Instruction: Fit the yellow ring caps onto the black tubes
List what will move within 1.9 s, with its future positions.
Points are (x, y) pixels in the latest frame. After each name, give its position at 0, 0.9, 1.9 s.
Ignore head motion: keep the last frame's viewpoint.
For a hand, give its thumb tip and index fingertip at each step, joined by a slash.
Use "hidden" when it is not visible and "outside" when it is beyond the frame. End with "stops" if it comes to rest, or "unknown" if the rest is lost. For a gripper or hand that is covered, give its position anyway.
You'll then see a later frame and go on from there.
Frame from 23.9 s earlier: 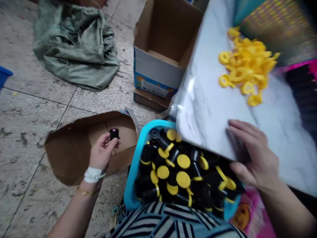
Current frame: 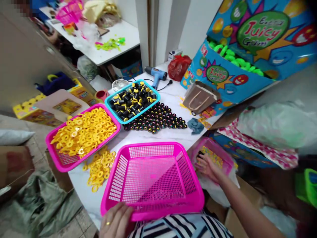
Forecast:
empty pink basket: (151, 180) (118, 153) (72, 137)
left hand: (129, 221)/(133, 207) (99, 201)/(107, 191) (123, 140)/(122, 138)
right hand: (205, 154)/(198, 155) (155, 139)/(150, 132) (182, 126)/(182, 126)

